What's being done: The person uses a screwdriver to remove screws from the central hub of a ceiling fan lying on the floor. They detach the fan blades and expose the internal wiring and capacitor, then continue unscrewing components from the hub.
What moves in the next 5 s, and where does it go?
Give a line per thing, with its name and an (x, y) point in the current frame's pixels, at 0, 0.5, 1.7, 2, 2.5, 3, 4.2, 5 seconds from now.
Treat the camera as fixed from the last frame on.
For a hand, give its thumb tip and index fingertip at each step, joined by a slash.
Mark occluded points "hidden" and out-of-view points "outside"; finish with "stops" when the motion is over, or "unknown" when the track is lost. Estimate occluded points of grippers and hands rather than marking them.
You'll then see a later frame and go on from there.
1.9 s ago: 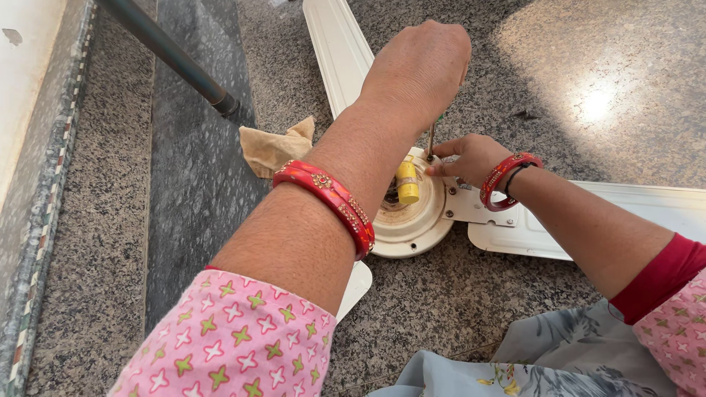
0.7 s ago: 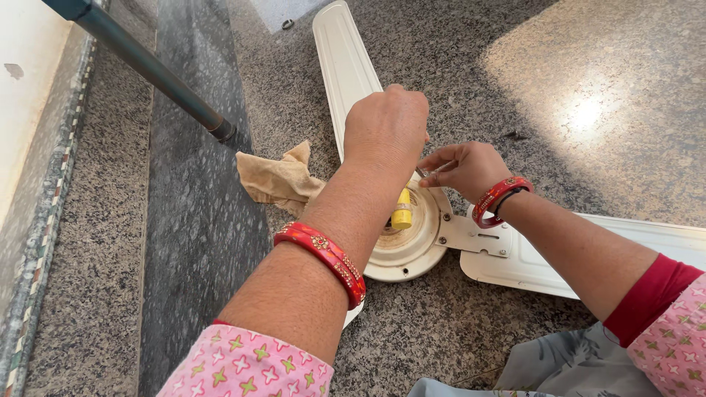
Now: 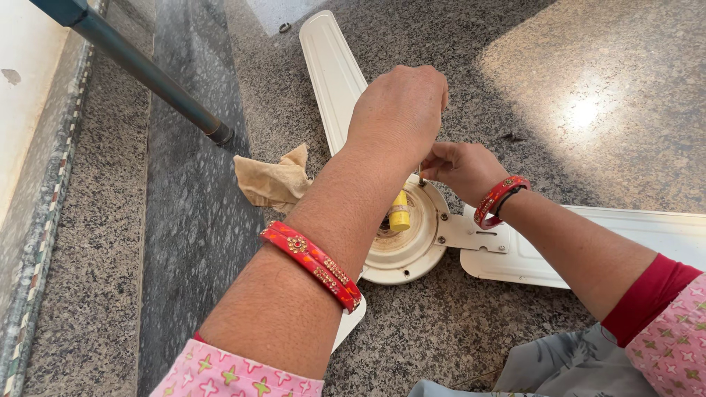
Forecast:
green-handled screwdriver: (421, 168) (425, 149) (421, 142) (420, 157) (428, 138) (445, 121) (419, 160) (418, 168)
left hand: (426, 103)/(436, 105) (452, 110)/(420, 106) (435, 102)/(416, 96) (415, 99)/(433, 91) (467, 106)/(419, 100) (446, 96)/(455, 58) (449, 97)/(427, 86) (449, 102)/(427, 100)
right hand: (425, 174)/(424, 166) (429, 198)/(427, 175) (424, 186)/(423, 172) (421, 179)/(420, 171) (427, 187)/(425, 172) (418, 177)/(420, 171) (422, 185)/(420, 180) (425, 188)/(421, 176)

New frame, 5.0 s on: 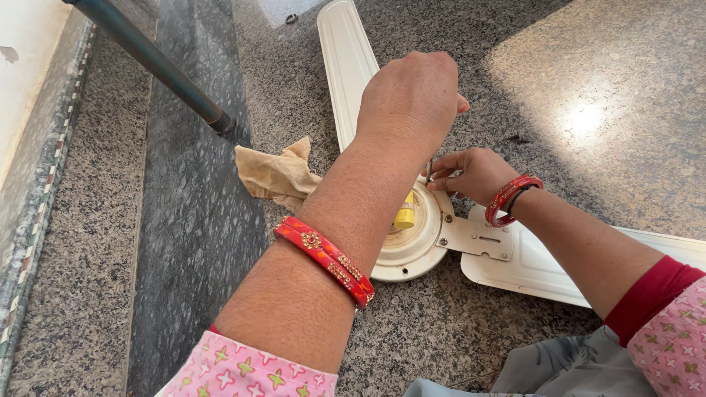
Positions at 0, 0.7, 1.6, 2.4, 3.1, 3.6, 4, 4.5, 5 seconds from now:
green-handled screwdriver: (429, 165) (430, 164) (431, 167) (430, 153) (430, 140) (429, 140) (426, 139) (428, 167) (423, 167)
left hand: (463, 100)/(440, 97) (450, 82)/(468, 84) (455, 93)/(449, 89) (491, 105)/(452, 105) (422, 98)/(440, 96) (420, 97)/(440, 95) (417, 98)/(436, 97) (453, 103)/(430, 102) (447, 108)/(448, 78)
right hand: (432, 187)/(429, 174) (431, 180)/(428, 177) (433, 179)/(430, 175) (432, 182)/(433, 178) (435, 192)/(431, 173) (435, 192)/(429, 174) (435, 191)/(429, 174) (434, 193)/(430, 173) (424, 155)/(417, 149)

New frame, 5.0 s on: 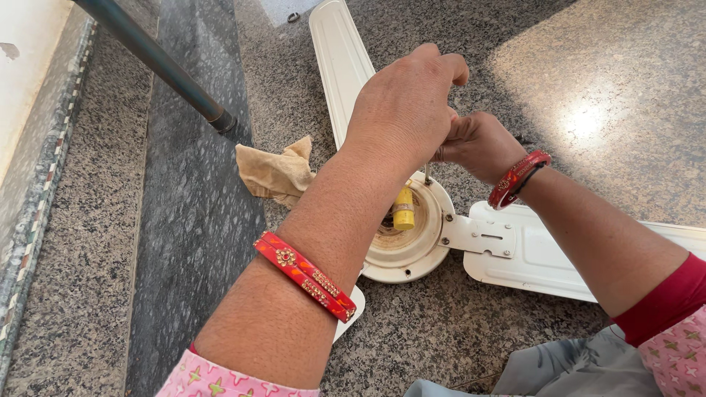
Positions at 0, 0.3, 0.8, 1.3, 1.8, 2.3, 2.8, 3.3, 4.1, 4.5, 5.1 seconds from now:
green-handled screwdriver: (428, 165) (432, 144) (440, 115) (428, 162) (426, 168) (426, 163) hidden hidden (424, 163) hidden hidden
left hand: (453, 106)/(455, 76) (436, 91)/(442, 95) (446, 111)/(444, 87) (461, 106)/(430, 97) (443, 97)/(444, 89) (455, 93)/(427, 88) (436, 95)/(440, 78) (438, 92)/(428, 81) (444, 92)/(432, 80) (461, 102)/(434, 81) (456, 103)/(434, 85)
right hand: (428, 154)/(422, 148) (425, 158)/(413, 137) (424, 133)/(415, 124) (422, 144)/(413, 111) (427, 125)/(418, 102) (423, 130)/(416, 95) (424, 115)/(417, 87) (420, 133)/(417, 71) (422, 137)/(424, 56) (426, 125)/(424, 78) (424, 125)/(419, 81)

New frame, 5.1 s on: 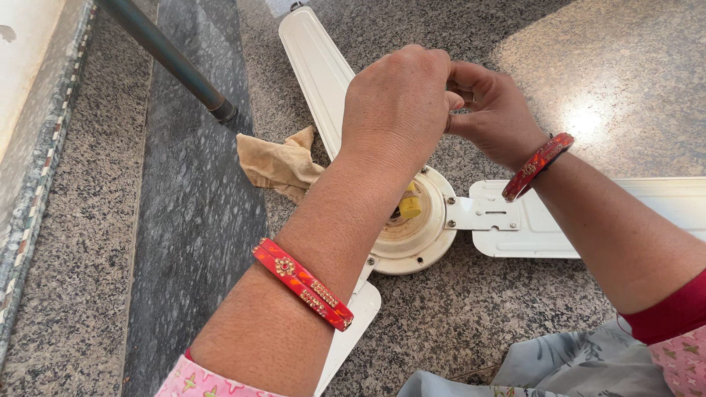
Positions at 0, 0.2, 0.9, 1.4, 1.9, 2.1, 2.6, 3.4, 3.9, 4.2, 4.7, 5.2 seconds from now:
green-handled screwdriver: hidden hidden hidden (422, 161) (423, 158) (424, 157) (424, 156) (424, 154) (430, 124) (433, 109) (427, 136) (421, 161)
left hand: (458, 98)/(436, 80) (456, 95)/(439, 78) (462, 95)/(444, 82) (438, 92)/(437, 79) (443, 94)/(436, 77) (438, 91)/(424, 79) (435, 98)/(433, 77) (424, 86)/(426, 71) (444, 87)/(419, 76) (433, 90)/(433, 70) (443, 95)/(436, 71) (446, 95)/(429, 89)
right hand: (425, 121)/(421, 76) (428, 119)/(421, 85) (422, 132)/(419, 84) (429, 117)/(413, 72) (432, 105)/(416, 78) (424, 121)/(414, 68) (434, 105)/(417, 70) (434, 102)/(422, 68) (432, 105)/(420, 67) (430, 111)/(414, 71) (427, 116)/(415, 89) (422, 122)/(418, 86)

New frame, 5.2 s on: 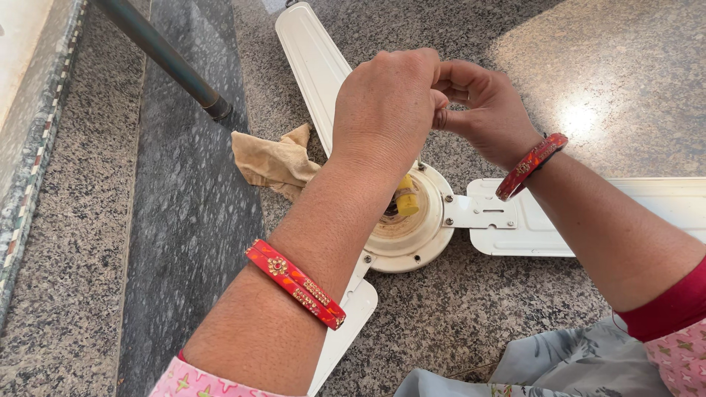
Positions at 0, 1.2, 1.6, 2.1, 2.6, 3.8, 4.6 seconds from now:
green-handled screwdriver: (419, 158) (421, 133) (420, 160) (425, 135) (431, 108) hidden (429, 103)
left hand: (445, 91)/(427, 85) (447, 89)/(415, 92) (432, 90)/(434, 71) (465, 98)/(438, 87) (450, 94)/(431, 86) (435, 88)/(446, 71) (438, 84)/(429, 66)

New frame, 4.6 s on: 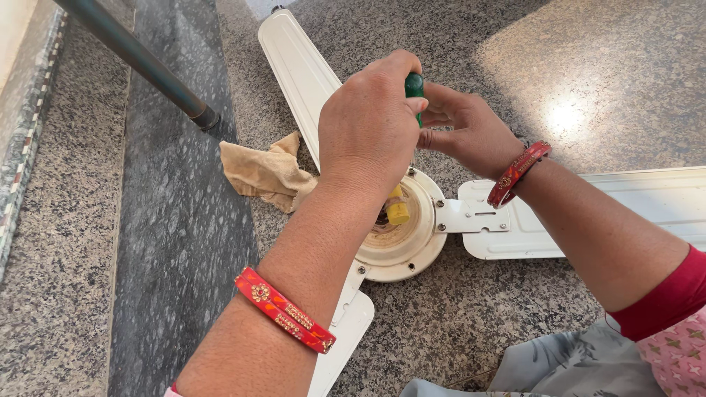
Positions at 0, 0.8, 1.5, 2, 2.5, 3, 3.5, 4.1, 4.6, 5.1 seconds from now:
green-handled screwdriver: (415, 112) (270, 192) (274, 219) stops
small metal screw: (410, 172) (410, 172) (410, 172) (413, 171) (416, 170) (418, 169) (436, 175) (461, 184) (447, 224) (443, 223)
left hand: (424, 95)/(414, 76) (235, 211)/(230, 214) (322, 164)/(321, 160) (400, 166)/(400, 166) (400, 169)/(401, 165) (402, 164)/(398, 163) (423, 166)/(412, 160) (456, 181)/(461, 174) (433, 220)/(433, 215) (431, 222)/(430, 214)
right hand: (404, 142)/(400, 101) (410, 162)/(403, 142) (422, 183)/(417, 163) (422, 183)/(413, 166) (419, 184)/(415, 167) (418, 178)/(410, 167) (427, 165)/(415, 158) (462, 183)/(443, 165) (461, 216)/(450, 198) (459, 220)/(455, 213)

